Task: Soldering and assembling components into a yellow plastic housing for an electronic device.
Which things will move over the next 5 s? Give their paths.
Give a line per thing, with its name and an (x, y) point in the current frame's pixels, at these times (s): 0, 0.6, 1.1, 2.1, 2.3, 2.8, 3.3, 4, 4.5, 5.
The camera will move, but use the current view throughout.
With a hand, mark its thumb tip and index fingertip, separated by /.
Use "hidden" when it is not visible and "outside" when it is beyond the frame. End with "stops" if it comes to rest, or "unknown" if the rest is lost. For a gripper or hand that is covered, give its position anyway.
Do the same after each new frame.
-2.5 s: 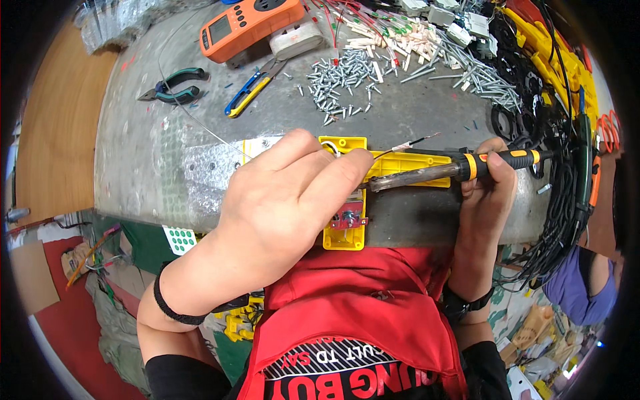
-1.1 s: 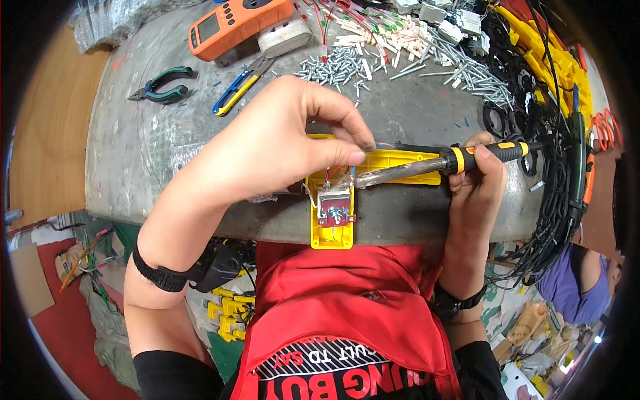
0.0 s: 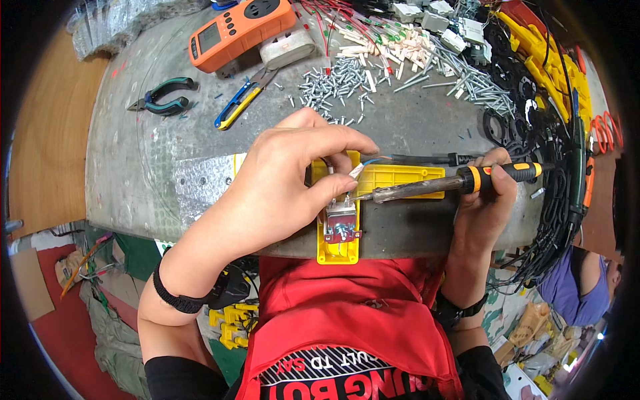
soldering iron with black and yellow handle: (462, 181) (546, 73) outside stops
yellow housing base with metal heating plate: (338, 185) (338, 185) (338, 185) (340, 188) (339, 185) (343, 186) (343, 184) (348, 173) (352, 167) (348, 176)
white insulating sleeve: (355, 172) (354, 170) (360, 174) (351, 176) (353, 176) (351, 178) (346, 190) (344, 197) (345, 201) (346, 203)
left hand: (341, 184)/(365, 151) (343, 183)/(365, 156) (353, 189)/(370, 162) (342, 190)/(360, 160) (343, 188)/(360, 158) (342, 194)/(358, 164) (341, 185)/(349, 174) (326, 195)/(342, 184) (335, 219)/(342, 201) (324, 199)/(318, 181)
right hand: (496, 163)/(483, 162) (571, 79)/(553, 67) outside (347, 255)/(355, 207) (348, 254)/(354, 209) (348, 251)/(356, 206) (348, 249)/(355, 212) (339, 247)/(357, 218) (339, 246)/(359, 218) (341, 249)/(353, 217)

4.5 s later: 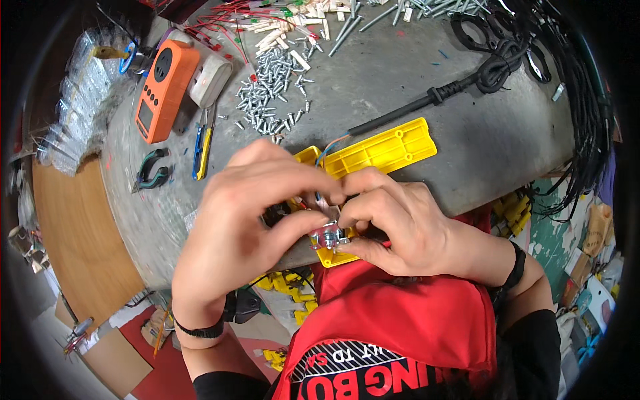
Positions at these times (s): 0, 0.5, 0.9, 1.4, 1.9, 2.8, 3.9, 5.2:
yellow housing base with metal heating plate: (310, 170) (310, 180) (307, 181) (309, 183) (310, 184) (292, 191) (307, 188) (274, 201)
black power cord with plug: (468, 82) (468, 82) (468, 82) (468, 82) (468, 82) (462, 79) (513, 74) (325, 11)
red and silver thermostat switch: (329, 234) (326, 233) (326, 235) (328, 237) (329, 238) (317, 235) (341, 239) (291, 233)
white insulating sleeve: hidden (304, 210) (302, 214) (310, 217) (315, 217) (319, 210) stops
left hand: (320, 225)/(318, 206) (302, 210)/(286, 199) (297, 217)/(285, 201) (306, 220)/(294, 205) (305, 219)/(299, 209) (337, 262)/(311, 220) (352, 267)/(334, 211) (326, 268)/(318, 265)
right hand: (344, 244)/(345, 215) (347, 246)/(338, 216) (347, 247)/(338, 220) (351, 247)/(343, 222) (355, 245)/(344, 222) (496, 89)/(495, 65) unknown

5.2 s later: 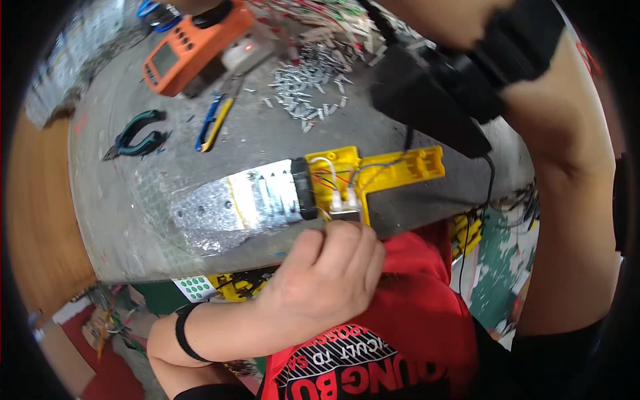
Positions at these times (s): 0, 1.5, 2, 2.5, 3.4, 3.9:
yellow housing base with metal heating plate: (330, 182) (330, 185) (350, 187) (364, 181) (367, 181) (349, 176)
black power cord with plug: (385, 35) hidden hidden (512, 144) (497, 154) (497, 156)
red and silver thermostat switch: (346, 217) (341, 225) (359, 227) (384, 225) (383, 226) (375, 229)
left hand: (361, 258)/(357, 254) (337, 240)/(331, 230) (346, 257)/(357, 230) (364, 242)/(384, 233) (362, 251)/(382, 223) (359, 257)/(385, 203)

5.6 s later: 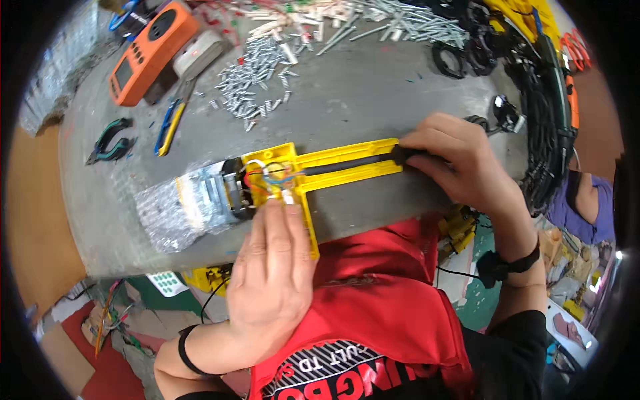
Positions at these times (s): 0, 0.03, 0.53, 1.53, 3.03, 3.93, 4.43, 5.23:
black power cord with plug: (430, 155) (429, 154) (432, 151) (431, 144) (431, 144) (431, 144) (432, 138) (472, 136)
left hand: (299, 245)/(292, 205) (298, 247)/(289, 205) (297, 246)/(287, 204) (296, 248)/(287, 207) (301, 256)/(296, 211) (299, 236)/(299, 216) (306, 245)/(312, 168) (313, 243)/(320, 173)
right hand: (420, 160)/(416, 145) (416, 160)/(412, 145) (415, 161)/(408, 142) (301, 180)/(284, 172) (282, 178)/(284, 157) (330, 178)/(282, 148) (432, 155)/(425, 132) (504, 19)/(505, 13)

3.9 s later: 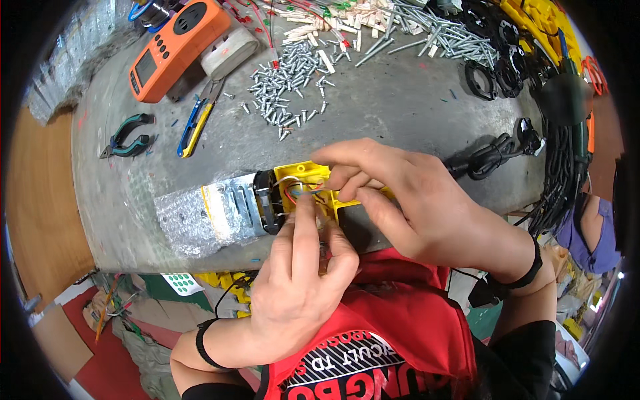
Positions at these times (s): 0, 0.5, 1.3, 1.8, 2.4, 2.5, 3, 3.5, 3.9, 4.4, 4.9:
yellow housing base with metal heating plate: (300, 192) (293, 186) (291, 190) (293, 188) (306, 182) (307, 181) (305, 186) (287, 190) (284, 194) (297, 194) (296, 196)
black power cord with plug: (470, 165) (466, 164) (504, 169) stops
yellow plastic housing cover: hidden hidden (522, 25) (565, 91) (469, 185) (374, 191) (354, 207) (327, 200) (325, 195) (333, 196) (332, 196)
left hand: (325, 248)/(329, 230) (329, 255)/(345, 182) (335, 254)/(351, 188) (335, 255)/(349, 182) (341, 236)/(354, 190) (339, 238)/(338, 201) (325, 272)/(305, 229) (312, 266)/(280, 225) (331, 279)/(350, 220) (334, 265)/(344, 236) (334, 261)/(354, 235)
right hand: (364, 196)/(320, 163) (460, 177)/(456, 155) (532, 40)/(533, 33) (543, 77)/(514, 65) (397, 157)/(406, 132) (370, 168)/(381, 136) (383, 192)/(363, 154) (374, 186)/(354, 152) (359, 200)/(347, 166) (321, 111)/(296, 87) (332, 116)/(325, 108)

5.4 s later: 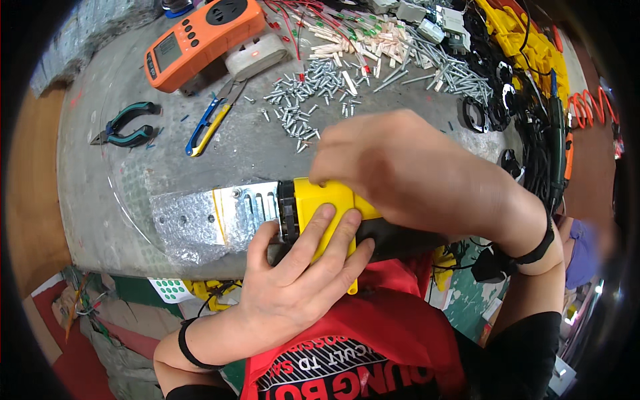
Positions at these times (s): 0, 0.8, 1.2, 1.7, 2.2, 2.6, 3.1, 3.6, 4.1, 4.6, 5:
yellow housing base with metal heating plate: (300, 210) (288, 209) (285, 209) (283, 209) (288, 208) (289, 208) (297, 207) (296, 199) (297, 198) (297, 202) (296, 204)
yellow plastic housing cover: (335, 208) (324, 207) (323, 207) (321, 207) (325, 205) (327, 204) (334, 204) (334, 194) (337, 194) (338, 199) (336, 201)
small silver screw: hidden hidden hidden hidden hidden (366, 114) (347, 108) (340, 161) (330, 224) (320, 286) (326, 290)
left hand: (336, 268)/(356, 245) (332, 270)/(352, 247) (332, 275)/(349, 247) (329, 272)/(349, 247) (327, 273)/(351, 246) (327, 271)/(350, 247) (330, 271)/(354, 244) (333, 270)/(357, 235) (319, 255)/(360, 230) (316, 274)/(362, 233) (347, 304)/(361, 231)
right hand: (354, 192)/(333, 179) (441, 200)/(411, 180) (447, 198)/(409, 174) (424, 200)/(414, 186) (423, 192)/(425, 183) (403, 158)/(401, 147) (362, 107)/(359, 98) (396, 223)/(395, 212) (365, 286)/(365, 283) (333, 302)/(334, 300) (347, 121)/(343, 113)

